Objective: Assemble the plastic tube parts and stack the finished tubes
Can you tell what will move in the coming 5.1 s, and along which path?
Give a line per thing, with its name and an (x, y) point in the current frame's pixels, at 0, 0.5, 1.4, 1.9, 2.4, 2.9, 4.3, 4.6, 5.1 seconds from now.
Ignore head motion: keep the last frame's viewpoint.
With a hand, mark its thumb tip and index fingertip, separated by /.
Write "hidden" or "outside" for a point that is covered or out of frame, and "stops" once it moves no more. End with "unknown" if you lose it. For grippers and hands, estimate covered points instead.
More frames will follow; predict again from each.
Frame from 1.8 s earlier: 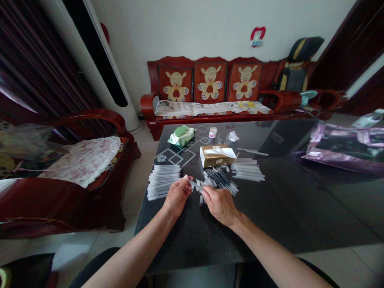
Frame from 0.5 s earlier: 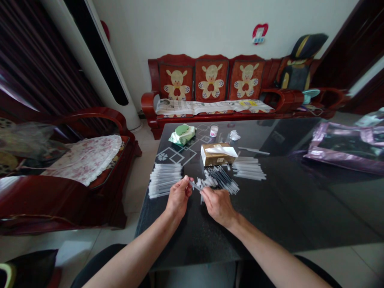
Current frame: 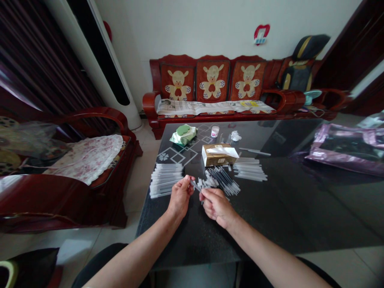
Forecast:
translucent plastic pen tube: (198, 188) (204, 190) (224, 182) (245, 177) (246, 181) (245, 183) hidden hidden hidden
left hand: (190, 176)/(194, 180) (204, 194)/(209, 194) (165, 176)/(168, 175) (170, 174)/(173, 172) (174, 174)/(176, 172) (176, 174)/(178, 173) (191, 176)/(192, 182) stops
right hand: (203, 187)/(203, 198) (205, 190)/(206, 201) (222, 180)/(220, 185) (251, 179)/(250, 177) (250, 183)/(248, 181) (252, 184)/(247, 184) (230, 183)/(227, 184) (225, 190)/(222, 190) (228, 186)/(225, 185)

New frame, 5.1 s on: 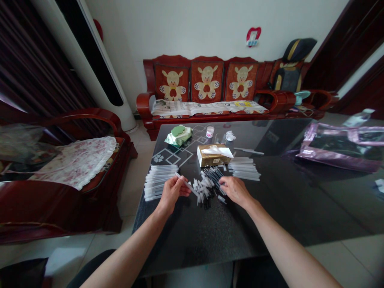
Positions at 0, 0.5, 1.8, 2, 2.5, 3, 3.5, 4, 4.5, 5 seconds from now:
translucent plastic pen tube: (188, 186) (188, 186) (188, 186) (182, 180) (178, 176) (180, 179) (186, 183) (195, 187) (187, 183) (188, 183)
thin black ink refill: hidden hidden hidden (221, 181) (206, 189) (205, 191) (202, 189) hidden hidden hidden
left hand: (185, 177)/(187, 181) (187, 178)/(188, 183) (187, 178)/(188, 183) (181, 175)/(183, 178) (174, 171)/(176, 174) (176, 173)/(178, 175) (185, 177)/(187, 181) (190, 182)/(192, 182) (187, 181)/(187, 181) (192, 183)/(192, 184)
right hand: (223, 186)/(220, 185) (233, 183)/(232, 185) (234, 183)/(233, 184) (230, 183)/(229, 186) (219, 200)/(218, 201) (217, 202)/(217, 203) (213, 196)/(212, 194) (206, 191)/(205, 189) (222, 179)/(221, 182) (219, 187)/(217, 188)

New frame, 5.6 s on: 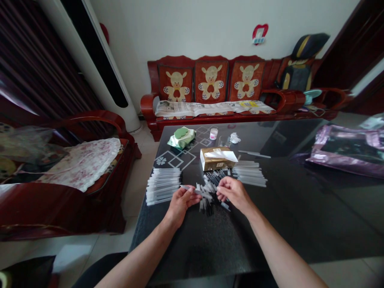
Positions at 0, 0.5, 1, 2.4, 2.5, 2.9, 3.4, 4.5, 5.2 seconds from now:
translucent plastic pen tube: (191, 189) (194, 189) (195, 190) (195, 191) (195, 191) (196, 191) (196, 190) (199, 193) (212, 183)
small clear pen tip: (217, 189) (211, 195) (210, 195) (209, 193) (209, 194) (209, 194) (209, 194) hidden hidden
left hand: (194, 188)/(194, 189) (191, 187)/(192, 187) (191, 187)/(192, 187) (191, 189)/(191, 188) (191, 189)/(192, 188) (191, 189)/(191, 188) (191, 188)/(191, 188) (196, 191)/(198, 190) (204, 207)/(205, 204)
right hand: (217, 188)/(218, 189) (213, 196)/(213, 194) (211, 196)/(211, 194) (210, 194)/(211, 194) (210, 192)/(211, 197) (210, 194)/(211, 195) (210, 195)/(211, 195) (207, 196)/(209, 203) (216, 187)/(216, 192)

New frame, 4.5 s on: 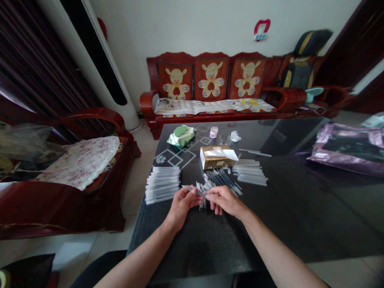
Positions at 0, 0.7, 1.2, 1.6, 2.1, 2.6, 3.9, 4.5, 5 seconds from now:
translucent plastic pen tube: (199, 192) (212, 181) (208, 182) (201, 188) (202, 193) (197, 194) (195, 192) (215, 193) (233, 185)
small translucent pen cap: hidden (202, 205) (194, 189) (187, 185) (191, 189) (189, 187) hidden hidden hidden
left hand: (196, 190)/(197, 189) (203, 205)/(205, 203) (195, 189)/(196, 188) (183, 181)/(184, 182) (190, 185)/(191, 186) (187, 185)/(192, 187) (182, 187)/(185, 185) (165, 181)/(168, 181) (162, 186)/(165, 185)
right hand: (207, 195)/(208, 202) (216, 186)/(216, 191) (215, 186)/(214, 191) (213, 192)/(213, 197) (207, 196)/(209, 203) (202, 198)/(203, 207) (206, 195)/(205, 200) (212, 190)/(209, 193) (227, 180)/(224, 182)

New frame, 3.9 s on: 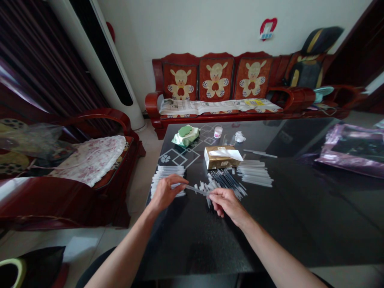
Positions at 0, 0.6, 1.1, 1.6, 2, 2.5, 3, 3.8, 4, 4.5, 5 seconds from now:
translucent plastic pen tube: (199, 191) (220, 192) (237, 185) (256, 180) (255, 185) (255, 185) hidden hidden hidden hidden hidden
left hand: (186, 185)/(189, 184) (170, 180)/(173, 180) (167, 185)/(170, 184) (190, 187)/(193, 185) (200, 199)/(205, 200) (201, 201)/(206, 203) (204, 201)/(207, 201) (198, 189)/(199, 193) stops
right hand: (210, 195)/(209, 199) (216, 190)/(213, 193) (232, 180)/(228, 182) (260, 180)/(258, 180) (260, 186)/(258, 185) (258, 187)/(259, 187) (237, 193)/(237, 195) (228, 196)/(226, 196) (226, 195)/(225, 197) (233, 191)/(233, 190) (230, 194)/(227, 194)

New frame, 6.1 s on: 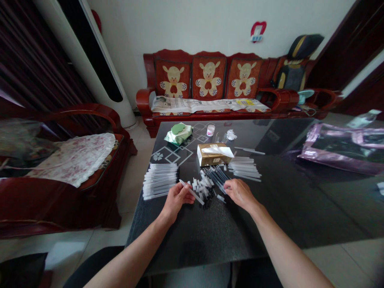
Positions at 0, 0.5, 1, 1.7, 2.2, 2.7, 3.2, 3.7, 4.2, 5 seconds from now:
translucent plastic pen tube: (192, 192) (191, 191) (192, 192) (180, 181) (177, 179) (179, 180) (179, 181) (193, 189) (187, 185) (188, 186)
left hand: (190, 185)/(191, 188) (189, 185)/(191, 187) (190, 185)/(191, 188) (176, 177)/(177, 177) (173, 175)/(175, 176) (175, 176)/(176, 177) (177, 176)/(178, 178) (192, 188)/(193, 189) (187, 185)/(188, 186) (188, 186)/(189, 185)
right hand: (227, 190)/(225, 192) (226, 192)/(223, 193) (225, 192)/(224, 193) (223, 199)/(222, 198) (222, 200)/(221, 200) (222, 200)/(221, 200) (220, 200)/(220, 200) (214, 189)/(213, 191) (223, 189)/(223, 191) (211, 188)/(210, 189)

